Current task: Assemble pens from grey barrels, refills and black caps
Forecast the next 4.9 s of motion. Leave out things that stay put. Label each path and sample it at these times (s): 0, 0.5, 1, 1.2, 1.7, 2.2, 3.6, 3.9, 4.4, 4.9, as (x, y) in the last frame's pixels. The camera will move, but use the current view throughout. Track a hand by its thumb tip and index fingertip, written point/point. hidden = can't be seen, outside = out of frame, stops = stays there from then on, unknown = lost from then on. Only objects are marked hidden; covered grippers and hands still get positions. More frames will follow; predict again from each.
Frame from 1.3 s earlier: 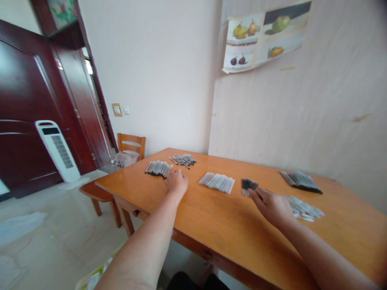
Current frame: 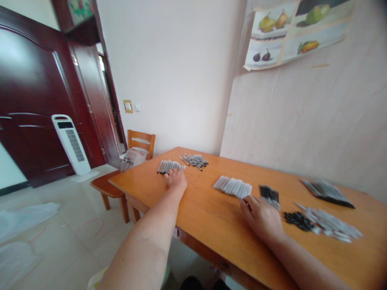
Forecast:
bunch of grey pens: (179, 168) (181, 168) (182, 168) (182, 168) (186, 171) (195, 179) (216, 206) (218, 206) stops
left hand: (182, 175)/(181, 173) (183, 176)/(181, 173) (184, 176)/(182, 174) (184, 177)/(182, 174) (187, 179)/(185, 175) (196, 190)/(194, 186) (215, 222)/(213, 215) (219, 219)/(214, 212) (207, 208)/(210, 206) (221, 227)/(217, 222)
right hand: (243, 203)/(247, 208) (244, 203)/(248, 209) (245, 202)/(248, 208) (244, 202)/(248, 208) (245, 201)/(247, 207) (246, 201)/(249, 206) (277, 219)/(279, 228) stops

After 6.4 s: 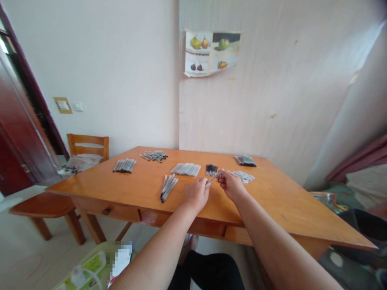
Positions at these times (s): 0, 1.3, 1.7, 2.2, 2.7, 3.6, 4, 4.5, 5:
grey pen barrel: (212, 180) (218, 174) (217, 174) (211, 169) (206, 169) (199, 165) (200, 166) (203, 172) (201, 173)
clear pen cap: (219, 174) (224, 168) (223, 169) (246, 165) (248, 172) hidden hidden hidden hidden
left hand: (209, 184)/(208, 185) (217, 174)/(217, 182) (217, 174)/(217, 182) (210, 170)/(211, 179) (206, 170)/(209, 175) (203, 169)/(204, 168) (206, 170)/(206, 170) stops
right hand: (221, 170)/(222, 175) (225, 164)/(225, 168) (225, 164)/(225, 168) (248, 161)/(248, 162) (248, 172)/(247, 172) (223, 170)/(222, 174) (212, 175)/(211, 181) stops

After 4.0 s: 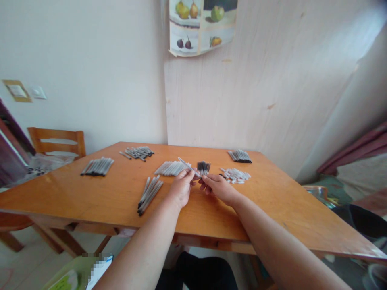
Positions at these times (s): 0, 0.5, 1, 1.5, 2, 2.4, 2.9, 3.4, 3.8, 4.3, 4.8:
grey pen barrel: (189, 167) (192, 174) (190, 175) (191, 175) (191, 176) (191, 176) (189, 175) stops
black pen tip: (200, 176) (201, 178) (200, 178) (200, 178) (200, 178) (200, 179) (202, 179) (223, 170) (223, 177) hidden hidden
right hand: (202, 178)/(201, 185) (203, 179)/(203, 184) (202, 179)/(203, 187) (202, 179)/(203, 186) (202, 180)/(203, 184) (202, 181)/(202, 185) (202, 182)/(204, 183) (223, 170)/(224, 172) (224, 178)/(224, 178) (224, 179)/(224, 180) (208, 178)/(209, 183)

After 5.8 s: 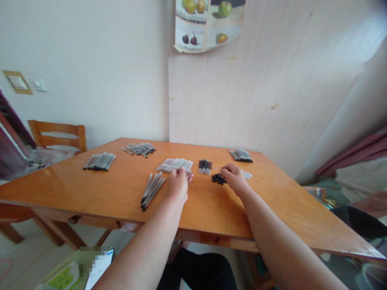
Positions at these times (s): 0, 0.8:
left hand: (184, 167)/(185, 170) (193, 168)/(191, 172)

